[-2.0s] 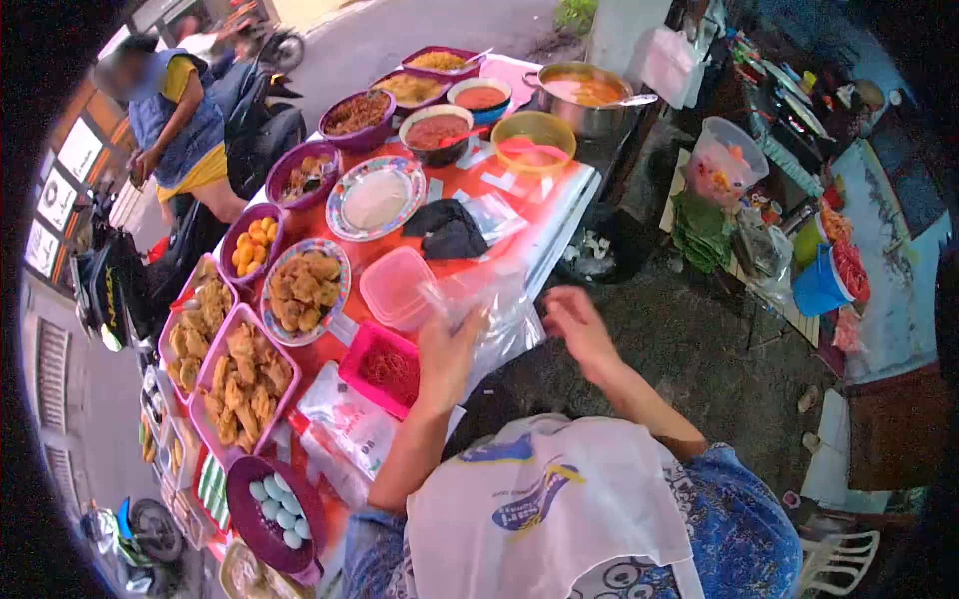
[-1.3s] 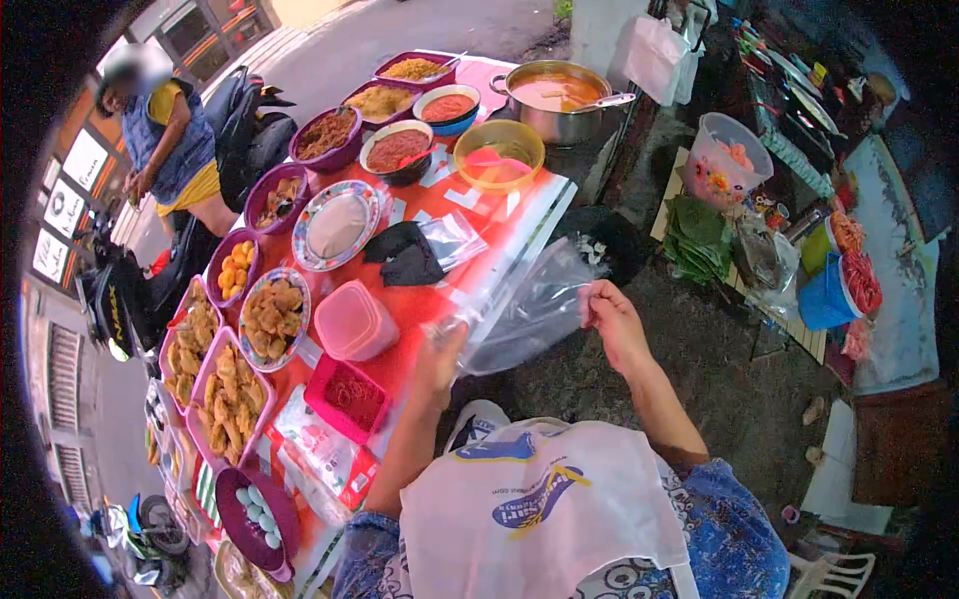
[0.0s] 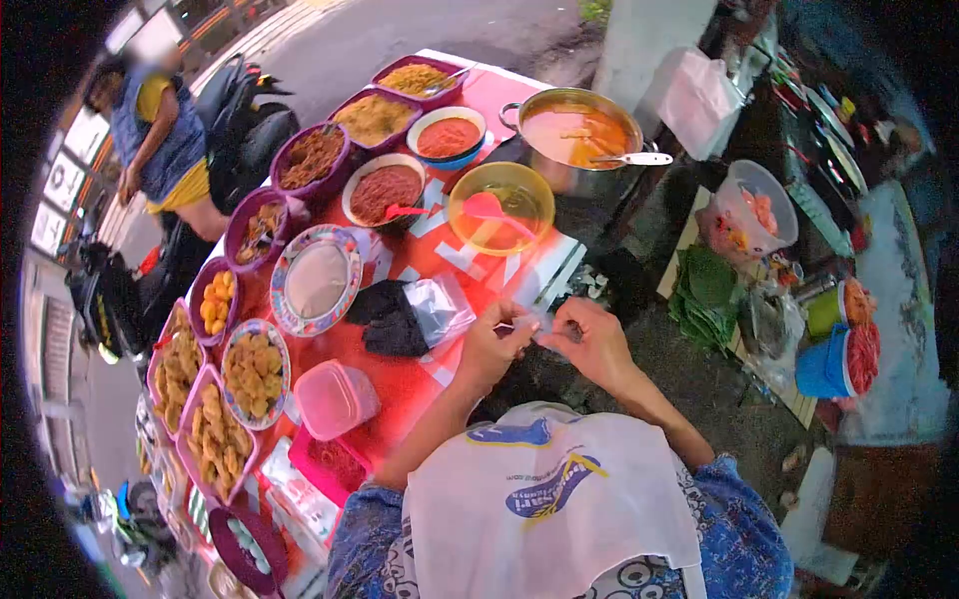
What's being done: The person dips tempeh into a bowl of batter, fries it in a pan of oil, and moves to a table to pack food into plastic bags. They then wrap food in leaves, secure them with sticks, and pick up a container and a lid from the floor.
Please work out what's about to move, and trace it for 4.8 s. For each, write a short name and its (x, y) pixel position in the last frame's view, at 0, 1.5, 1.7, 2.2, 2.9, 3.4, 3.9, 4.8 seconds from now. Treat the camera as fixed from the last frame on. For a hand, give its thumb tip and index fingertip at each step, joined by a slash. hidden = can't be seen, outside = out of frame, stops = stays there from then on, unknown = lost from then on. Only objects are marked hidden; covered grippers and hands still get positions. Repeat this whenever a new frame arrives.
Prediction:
small clear plastic bag: (532, 304) (536, 368) (533, 370) (498, 358) (492, 406) (421, 498) (331, 587) (289, 529)
metal ladle with white handle: (626, 159) (628, 169) (607, 150) (526, 210) (538, 225) (538, 225) (538, 225) hidden
left hand: (534, 320)/(520, 310) (509, 353)/(503, 353) (506, 356)/(500, 358) (466, 352)/(461, 357) (457, 415)/(472, 407) (380, 505)/(395, 496) (336, 591)/(309, 591) (308, 540)/(277, 538)
right hand: (550, 330)/(565, 323) (654, 202)/(649, 187) (647, 202)/(644, 192) (540, 248)/(540, 231) (493, 381)/(485, 396) (431, 482)/(413, 471) (348, 571)/(329, 570) (307, 520)/(300, 516)

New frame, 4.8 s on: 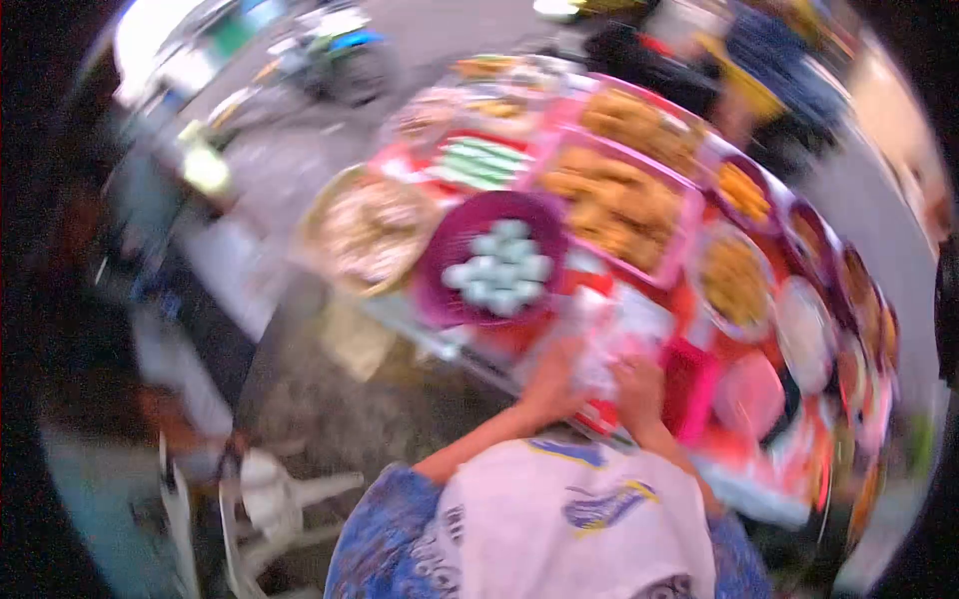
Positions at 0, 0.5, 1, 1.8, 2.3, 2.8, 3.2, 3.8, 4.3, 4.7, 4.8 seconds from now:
small clear plastic bag: (595, 352) (554, 384) (513, 414) (383, 548) outside outside outside outside outside outside outside
left hand: (595, 386)/(584, 340) (446, 446)/(433, 437) (499, 545)/(493, 545) (383, 564)/(382, 567) outside outside outside outside outside outside outside
right hand: (615, 377)/(614, 365) (589, 350)/(587, 342) (528, 413)/(532, 404) (380, 542)/(367, 544) outside outside outside outside outside outside outside

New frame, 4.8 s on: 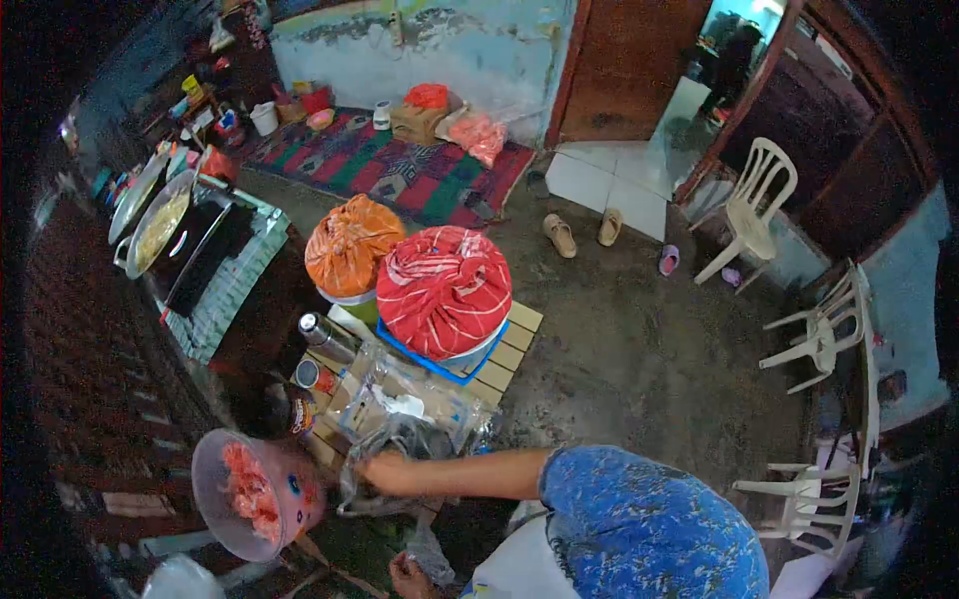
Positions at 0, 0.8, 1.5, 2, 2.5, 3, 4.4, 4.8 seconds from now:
small clear plastic bag: (429, 551) outside outside hidden hidden hidden outside outside
banana-leaf wrapped roll: hidden (397, 586) outside outside outside outside outside outside
large plastic bag of leaf rolls: (393, 461) (382, 480) (382, 480) (382, 480) (382, 480) (382, 480) hidden hidden
left hand: (407, 553)/(401, 549) (371, 595)/(370, 581) outside outside outside outside outside outside
right hand: (379, 476)/(367, 467) (416, 566)/(410, 565) outside outside outside outside outside outside

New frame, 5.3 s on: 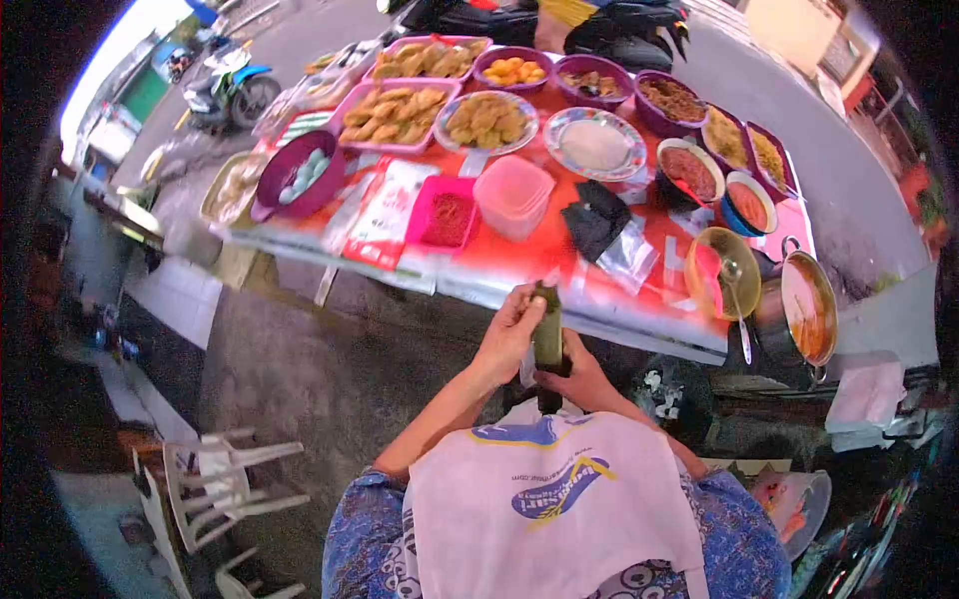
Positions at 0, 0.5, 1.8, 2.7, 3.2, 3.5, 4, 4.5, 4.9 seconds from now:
small clear plastic bag: (529, 359) hidden (611, 215) (611, 215) (574, 224) (583, 234) (629, 177) hidden hidden
banana-leaf wrapped roll: (547, 344) (664, 274) (586, 264) (602, 273) (548, 295) (519, 308) (497, 303) (456, 276) (432, 239)
black plastic bags: (595, 219) (595, 219) (595, 219) (595, 219) (595, 219) (597, 205) (653, 203) (628, 238) (628, 238)
left hand: (540, 295)/(545, 283) (624, 204)/(616, 169) (597, 270)/(592, 267) (619, 281)/(601, 270) (572, 305)/(550, 291) (542, 313)/(521, 304) (518, 300)/(502, 294) (475, 277)/(456, 266) (442, 240)/(426, 228)
right hand: (535, 376)/(546, 329) (649, 284)/(666, 271) (745, 306)/(749, 312) (746, 299)/(754, 301) (602, 254)/(580, 228) (607, 234)/(594, 221) (651, 201)/(647, 174) (520, 210)/(523, 171) (525, 209)/(491, 184)

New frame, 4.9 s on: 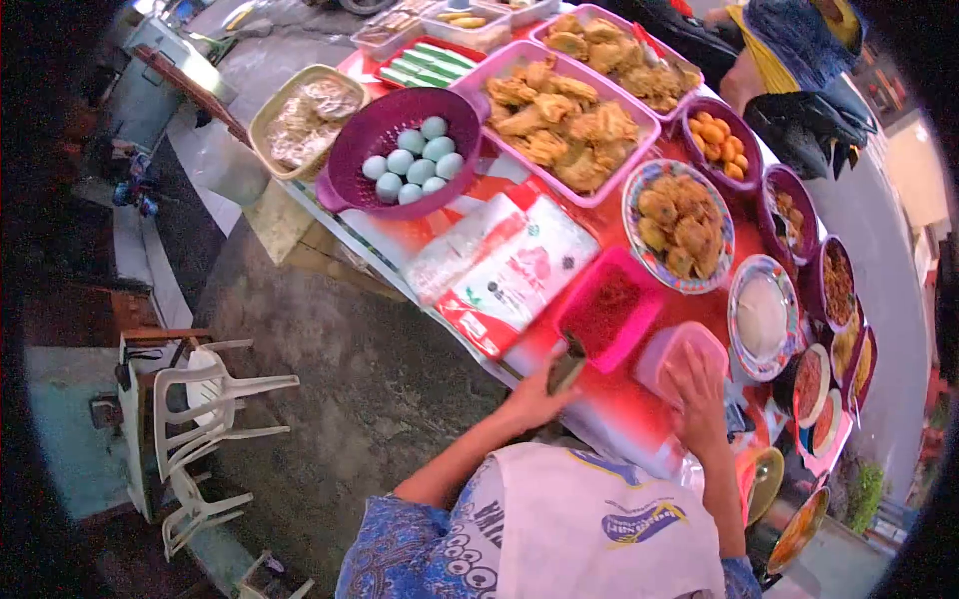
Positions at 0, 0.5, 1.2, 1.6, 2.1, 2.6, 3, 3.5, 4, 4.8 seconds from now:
banana-leaf wrapped roll: (565, 370) (493, 288) (669, 428) outside outside outside (607, 574) (650, 439) (665, 473) hidden
left hand: (578, 388)/(560, 341) (516, 308)/(486, 267) (686, 430)/(694, 387) outside outside outside/(711, 597) (628, 571)/(625, 549) (669, 430)/(637, 407) (703, 435)/(707, 423) (745, 485)/(763, 470)
right hand: (679, 404)/(667, 361) (640, 371)/(643, 348) (621, 523)/(632, 514) outside outside outside outside outside/(596, 598) outside/(592, 596) outside

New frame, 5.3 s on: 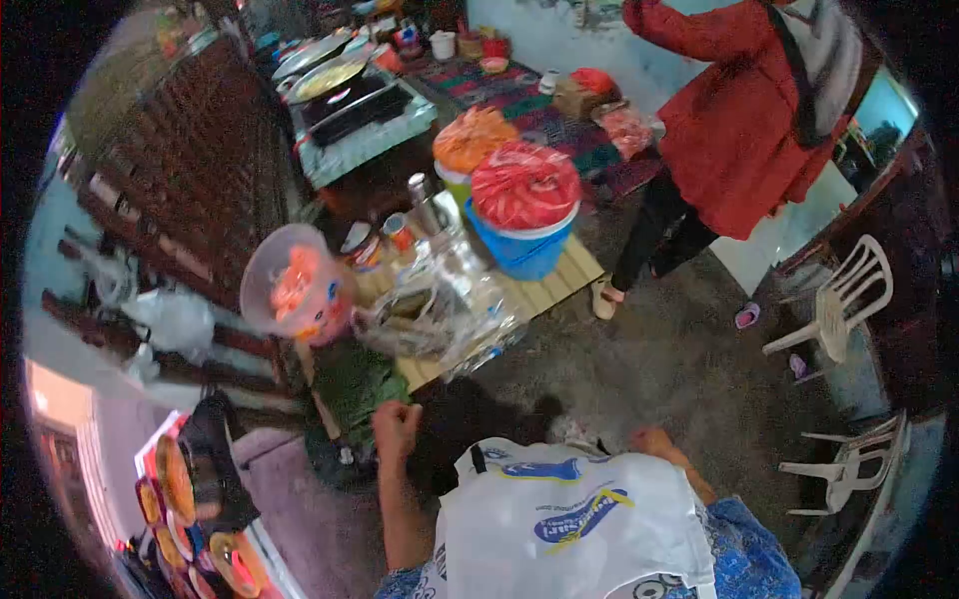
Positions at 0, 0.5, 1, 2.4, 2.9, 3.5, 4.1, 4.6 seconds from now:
left hand: (417, 404)/(407, 411) (582, 277)/(571, 280) (619, 172)/(619, 175) (440, 33)/(436, 34) (407, 9)/(406, 10) (393, 7)/(391, 8) (415, 3)/(415, 4) (451, 6)/(451, 8)
right hand: (628, 437)/(629, 434) (658, 367)/(657, 363) (713, 290)/(712, 291) (506, 70)/(508, 72) (480, 56)/(484, 59) (437, 34)/(439, 36) (476, 27)/(474, 31) (487, 31)/(486, 31)

